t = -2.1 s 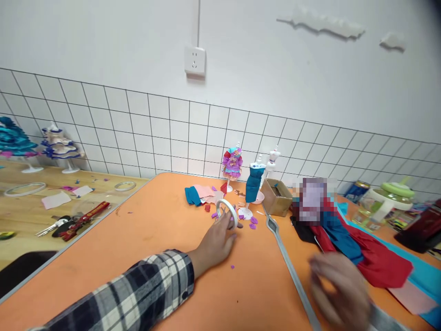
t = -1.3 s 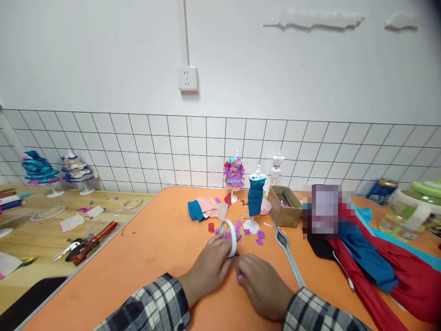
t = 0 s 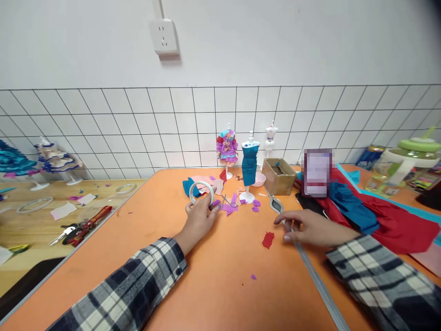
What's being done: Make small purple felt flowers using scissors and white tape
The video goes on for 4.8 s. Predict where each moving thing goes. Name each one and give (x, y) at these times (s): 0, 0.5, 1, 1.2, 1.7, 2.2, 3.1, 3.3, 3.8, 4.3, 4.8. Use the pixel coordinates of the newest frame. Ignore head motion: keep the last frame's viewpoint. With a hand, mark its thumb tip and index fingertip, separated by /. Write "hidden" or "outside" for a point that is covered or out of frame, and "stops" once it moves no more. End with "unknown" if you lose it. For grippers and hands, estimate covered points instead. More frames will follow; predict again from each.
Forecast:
white tape roll: (201, 194) (215, 201) (216, 204) (215, 206) (214, 203) (218, 209) (210, 202) (205, 202) (212, 205) stops
bunch of purple felt petals: (229, 206) (229, 207) (230, 211) (230, 211) (225, 212) (227, 213) (222, 208) (217, 208) (227, 212) (223, 208) (225, 207)
left hand: (217, 206)/(216, 196) (222, 207)/(222, 196) (226, 215)/(222, 213) (223, 216)/(218, 213) (218, 212)/(220, 198) (223, 213)/(227, 205) (217, 209)/(218, 209) (211, 205)/(213, 207) (219, 209)/(219, 210) (215, 208)/(217, 210) (220, 209)/(223, 210)
right hand: (283, 234)/(277, 226) (234, 204)/(231, 203) (234, 208)/(230, 208) (233, 211)/(228, 213) (230, 215)/(225, 212) (229, 212)/(225, 212) (224, 220)/(225, 218) (223, 217)/(222, 214) (228, 205)/(226, 206) (226, 216)/(228, 217) (228, 211)/(227, 212)

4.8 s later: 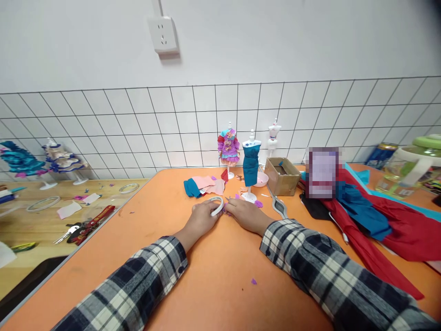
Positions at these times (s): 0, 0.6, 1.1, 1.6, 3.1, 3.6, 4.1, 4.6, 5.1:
white tape roll: (214, 206) (213, 202) (233, 219) (232, 222) (235, 216) stops
left hand: (220, 210)/(223, 212) (219, 213)/(220, 195) (233, 238)/(244, 239) (237, 244)/(234, 245) (235, 236)/(236, 238) (234, 235)/(235, 239) (235, 233)/(238, 234) (232, 231)/(239, 232) (230, 230)/(239, 232)
right hand: (228, 212)/(227, 213) (253, 213)/(246, 208) (244, 239)/(245, 211) (242, 238)/(241, 214) (244, 235)/(245, 214) (244, 236)/(243, 216) (248, 228)/(250, 220) (248, 227)/(249, 216) (247, 227)/(251, 226)

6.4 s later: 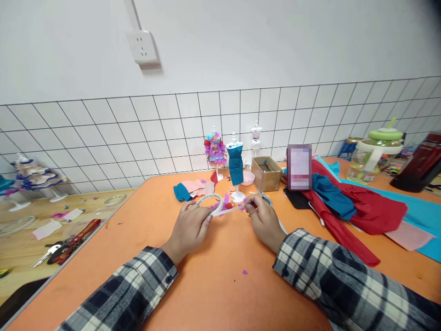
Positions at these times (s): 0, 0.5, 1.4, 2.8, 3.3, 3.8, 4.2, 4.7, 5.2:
white tape roll: (209, 205) (203, 207) (203, 209) (216, 221) (212, 231) (193, 203) stops
strip of white tape: (228, 211) (220, 220) (219, 222) (226, 230) (224, 230) (233, 241) stops
left hand: (208, 216)/(212, 218) (205, 209)/(203, 218) (204, 209)/(206, 215) (221, 233)/(219, 237) (220, 229)/(219, 240) (198, 212)/(200, 211) (221, 212)/(226, 223) (228, 220)/(227, 225) (228, 224)/(227, 229)
right hand: (248, 206)/(247, 208) (240, 231)/(233, 238) (239, 234)/(232, 239) (229, 232)/(229, 232) (232, 236)/(226, 240) (231, 226)/(233, 226) (233, 219)/(236, 220) (233, 222)/(234, 224) (229, 227)/(233, 225)

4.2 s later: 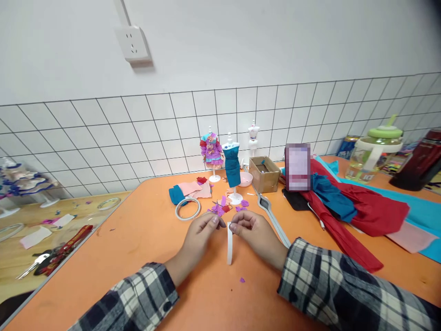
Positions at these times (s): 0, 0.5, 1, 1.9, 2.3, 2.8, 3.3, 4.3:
strip of white tape: (229, 243) (229, 242) (228, 244) (227, 247) (231, 254) (228, 245) (231, 246) (226, 232)
left hand: (217, 216)/(223, 228) (224, 225)/(223, 230) (224, 229)/(223, 234) (227, 233)/(227, 241) (227, 232)/(230, 236) (227, 231)/(226, 238) (226, 228)/(229, 232) (226, 227)/(230, 230)
right hand: (230, 224)/(233, 225) (229, 227)/(231, 229) (225, 233)/(229, 230) (230, 233)/(231, 235) (233, 232)/(230, 234) (229, 232)/(230, 233) (233, 231)/(229, 224) (230, 232)/(232, 227)

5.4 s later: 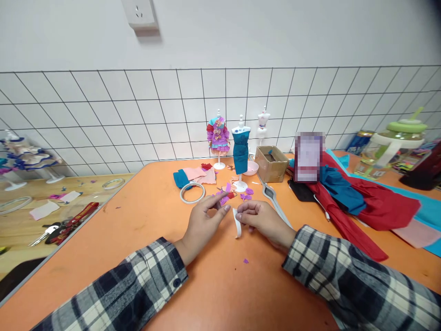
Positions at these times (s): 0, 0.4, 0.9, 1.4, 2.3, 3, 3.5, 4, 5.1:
strip of white tape: (237, 222) (237, 224) (233, 215) (232, 212) (236, 228) (232, 212) (234, 213) (243, 223) (236, 217)
left hand: (228, 205)/(228, 198) (236, 215)/(234, 217) (234, 216)/(237, 217) (235, 213)/(233, 217) (235, 213)/(234, 219) (232, 209)/(230, 217) (234, 212)/(234, 217) (232, 212)/(236, 213) (237, 214)/(236, 220)

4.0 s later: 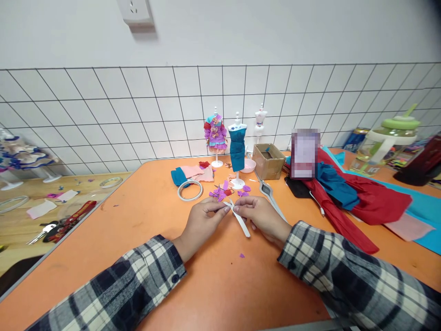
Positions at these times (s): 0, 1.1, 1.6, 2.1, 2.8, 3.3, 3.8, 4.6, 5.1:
strip of white tape: (239, 219) (232, 213) (230, 223) (228, 206) (229, 207) (231, 212) (232, 209) (234, 208) (230, 209)
left hand: (228, 209)/(232, 210) (233, 211)/(232, 216) (231, 215)/(231, 221) (230, 211)/(231, 211) (232, 216)/(231, 221) (229, 206)/(231, 208) (228, 208)/(231, 208) (220, 205)/(224, 202) (231, 209)/(230, 213)
right hand: (233, 209)/(234, 210) (232, 209)/(231, 212) (231, 216)/(228, 217) (233, 210)/(231, 209) (235, 215)/(234, 217) (233, 210)/(232, 206) (234, 209)/(235, 206) (235, 208)/(245, 200) (233, 211)/(242, 204)

